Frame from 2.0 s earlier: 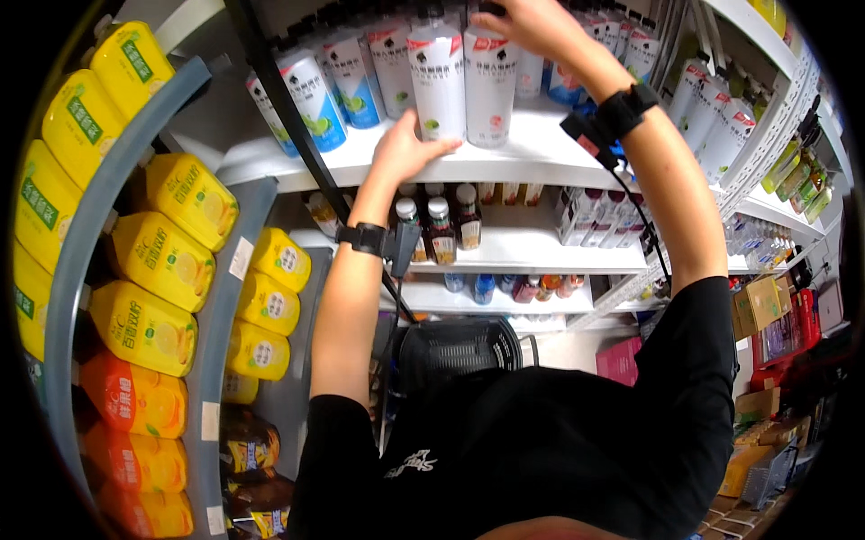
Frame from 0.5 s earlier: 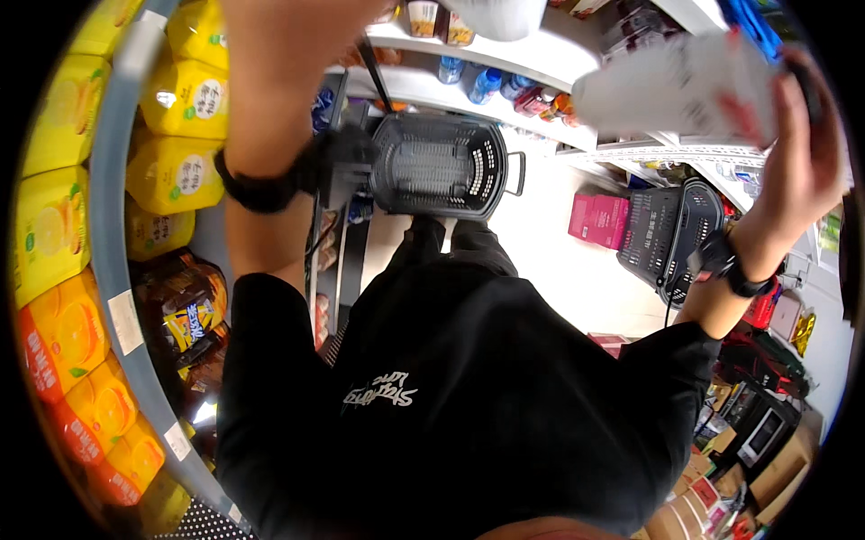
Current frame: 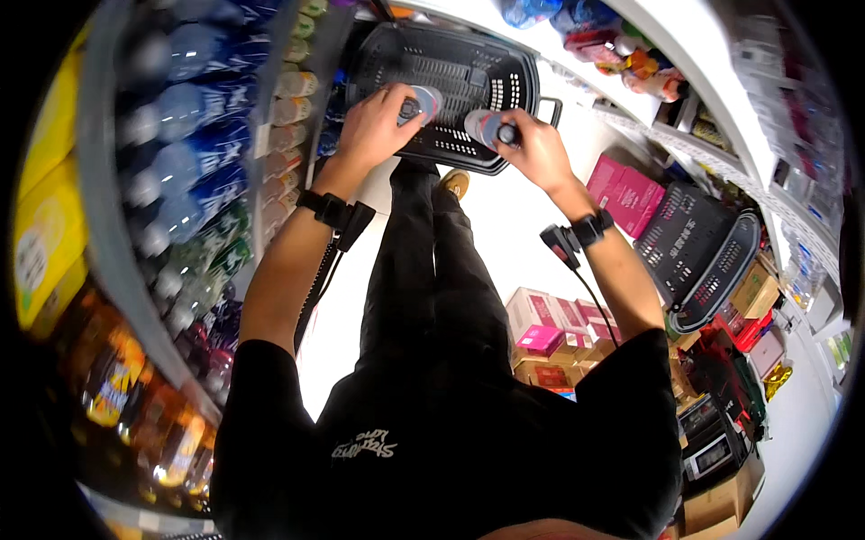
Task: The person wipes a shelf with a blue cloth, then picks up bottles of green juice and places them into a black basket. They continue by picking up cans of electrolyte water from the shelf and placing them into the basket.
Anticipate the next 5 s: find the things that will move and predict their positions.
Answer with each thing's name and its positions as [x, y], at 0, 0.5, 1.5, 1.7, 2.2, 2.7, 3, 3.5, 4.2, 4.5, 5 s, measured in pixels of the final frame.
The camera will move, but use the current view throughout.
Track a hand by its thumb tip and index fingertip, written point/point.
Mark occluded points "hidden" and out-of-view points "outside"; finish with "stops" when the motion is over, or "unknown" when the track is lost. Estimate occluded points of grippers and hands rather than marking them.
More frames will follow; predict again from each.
white peach electrolyte water bottle: [489, 128] [463, 115] [452, 123] stops
left hand: [424, 112]/[410, 93] [427, 118]/[423, 106] [425, 140]/[418, 136] [493, 115]/[486, 97] unknown
right hand: [498, 142]/[506, 121] [465, 127]/[469, 113] [498, 123]/[492, 110] [579, 114]/[564, 86] unknown

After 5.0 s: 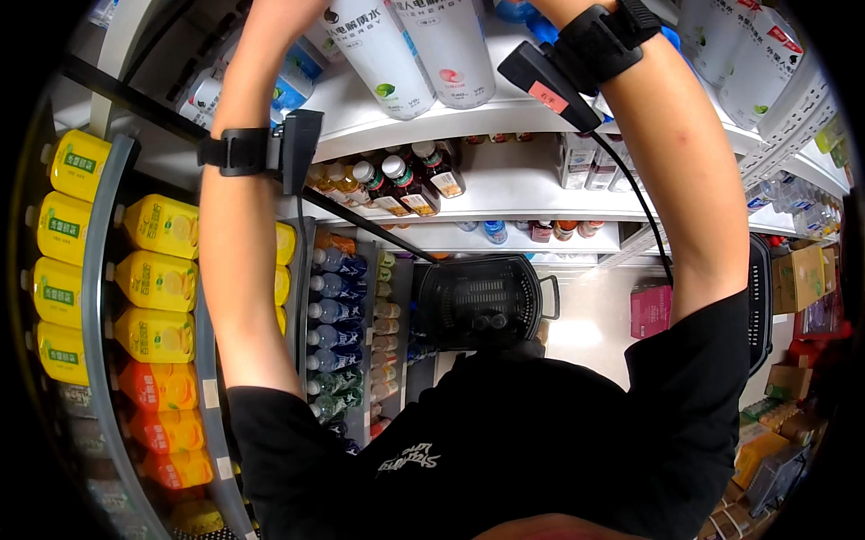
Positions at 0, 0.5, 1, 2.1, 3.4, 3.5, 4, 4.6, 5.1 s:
white lime electrolyte water bottle: [381, 51] [378, 52] [388, 268] [471, 320] stops
white peach electrolyte water bottle: [450, 45] [457, 42] [509, 238] [513, 315] stops
white peach electrolyte water bottle: hidden hidden hidden hidden [332, 4] [332, 4] [332, 4] outside [343, 37]
white peach electrolyte water bottle: outside outside outside outside outside outside outside outside [367, 13]
left hand: outside outside [363, 216]/[360, 210] [469, 327]/[467, 319] [376, 177]/[377, 169] [347, 127]/[347, 124] [343, 68]/[341, 80] [343, 68]/[339, 85] [364, 70]/[325, 51]
right hand: outside outside [486, 234]/[495, 218] [515, 320]/[515, 313] [416, 220]/[416, 200] [396, 197]/[395, 175] outside outside [290, 5]/outside

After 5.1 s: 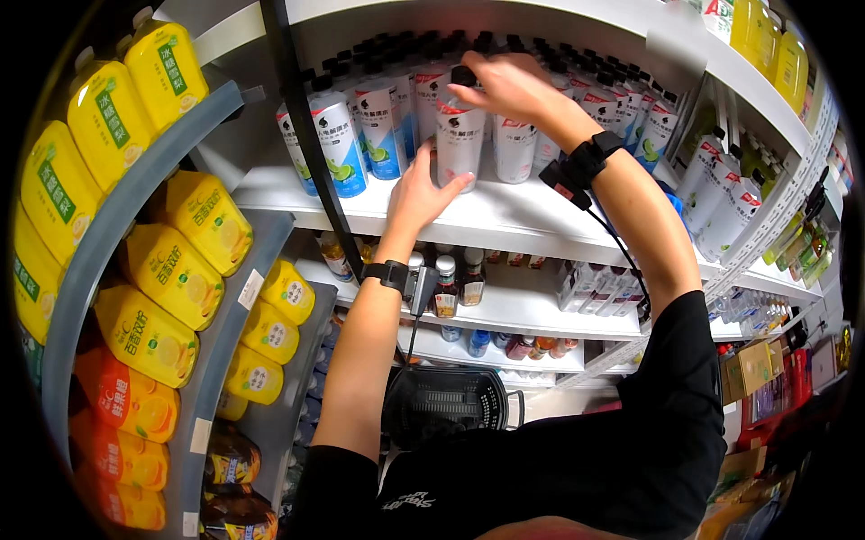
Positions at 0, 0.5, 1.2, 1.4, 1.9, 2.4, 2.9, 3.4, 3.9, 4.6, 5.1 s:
white peach electrolyte water bottle: [459, 140] [455, 145] [414, 306] [418, 367] [409, 410] [415, 427] stops
white peach electrolyte water bottle: [515, 139] [524, 151] [506, 346] [498, 387] [463, 400] [466, 413] [476, 412] stops
left hand: [467, 176]/[432, 143] [464, 121]/[434, 95] [375, 243]/[364, 236] [415, 349]/[402, 343] [411, 410]/[403, 405] [412, 433]/[410, 423] [410, 433]/[410, 423] [403, 430]/[397, 427] [444, 342]/[443, 339] [491, 182]/[482, 185] [485, 184]/[474, 189]
right hand: [452, 92]/[473, 73] [488, 72]/[495, 74] unknown

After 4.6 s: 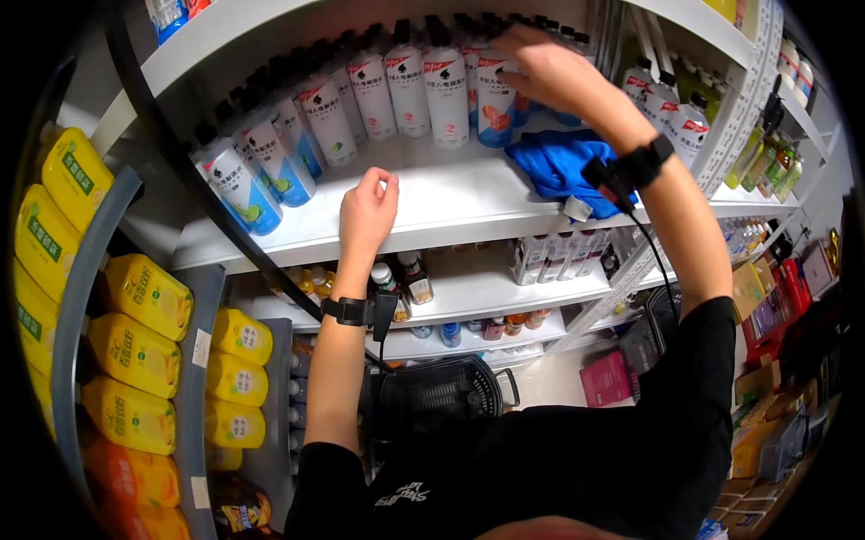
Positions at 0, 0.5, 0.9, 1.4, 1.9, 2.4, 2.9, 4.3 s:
white peach electrolyte water bottle: [447, 96] [442, 101] [434, 108] [380, 165] [373, 155] [373, 164] [361, 336] [450, 411]
blue and white grapefruit electrolyte water bottle: [496, 97] [490, 101] [480, 107] [440, 156] [436, 149] [440, 149] [551, 282] [463, 407]
left hand: [395, 181]/[387, 187] [389, 185]/[380, 193] [400, 187]/[377, 172] [413, 203]/[386, 170] [385, 174]/[361, 151] [360, 98]/[335, 94] [296, 307]/[280, 293] [449, 413]/[448, 405]
right hand: [507, 80]/[494, 49] [429, 54]/[431, 34] [414, 59]/[422, 40] [353, 106]/[365, 70] [410, 70]/[415, 65] [415, 75]/[433, 65] [575, 262]/[576, 251] [467, 411]/[466, 409]

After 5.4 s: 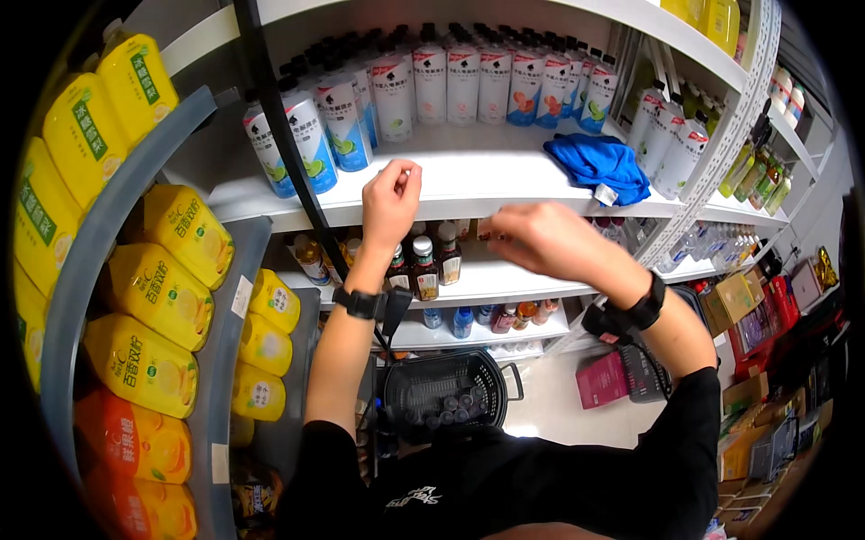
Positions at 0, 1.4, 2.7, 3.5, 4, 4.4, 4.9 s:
white lime electrolyte water bottle: [393, 96] [395, 103] [493, 138] [498, 134] [494, 136] [513, 133] [557, 290]
white lime electrolyte water bottle: hidden hidden [439, 120] [443, 127] [448, 130] [464, 133] [441, 301]
left hand: [416, 172]/[413, 175] [398, 156]/[393, 161] [433, 158]/[404, 133] [458, 168]/[439, 149] [464, 76]/[434, 62] [480, 90]/[448, 77] [414, 270]/[401, 257]
right hand: [495, 250]/[487, 233] [379, 50]/[382, 48] [455, 74]/[446, 55] [474, 53]/[470, 49] [481, 66]/[483, 71] [508, 73]/[516, 66] [589, 248]/[595, 232]

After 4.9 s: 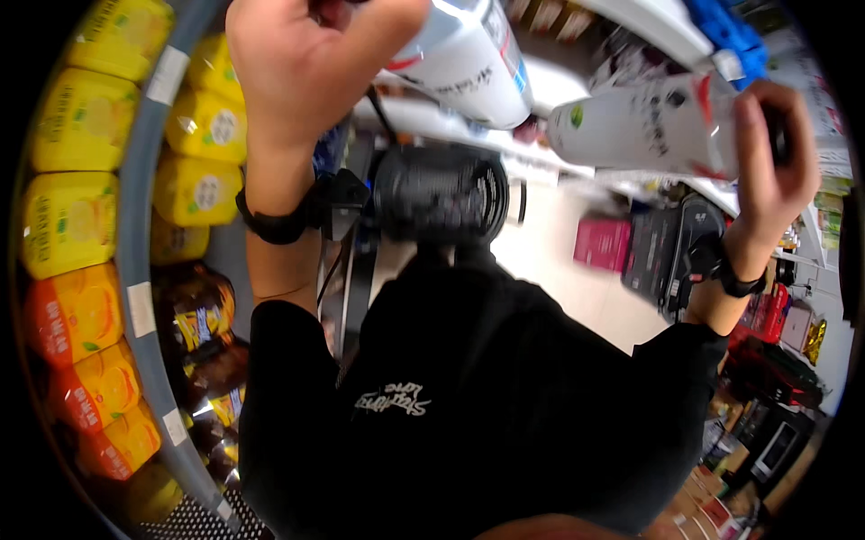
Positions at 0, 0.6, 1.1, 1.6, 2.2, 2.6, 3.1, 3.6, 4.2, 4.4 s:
white lime electrolyte water bottle: [655, 127] [481, 182] [460, 185] [455, 183] hidden hidden hidden hidden hidden hidden
white lime electrolyte water bottle: [459, 57] [421, 178] [428, 198] [430, 196] hidden hidden hidden hidden hidden hidden
left hand: outside [417, 183]/[407, 175] [430, 205]/[424, 193] [426, 205]/[423, 198] [466, 149]/[466, 138] outside outside outside outside outside
right hand: [727, 105]/[738, 93] [489, 188]/[497, 180] [461, 190]/[464, 181] [463, 193]/[463, 184] [526, 165]/[522, 146] [671, 48]/[672, 24] unknown

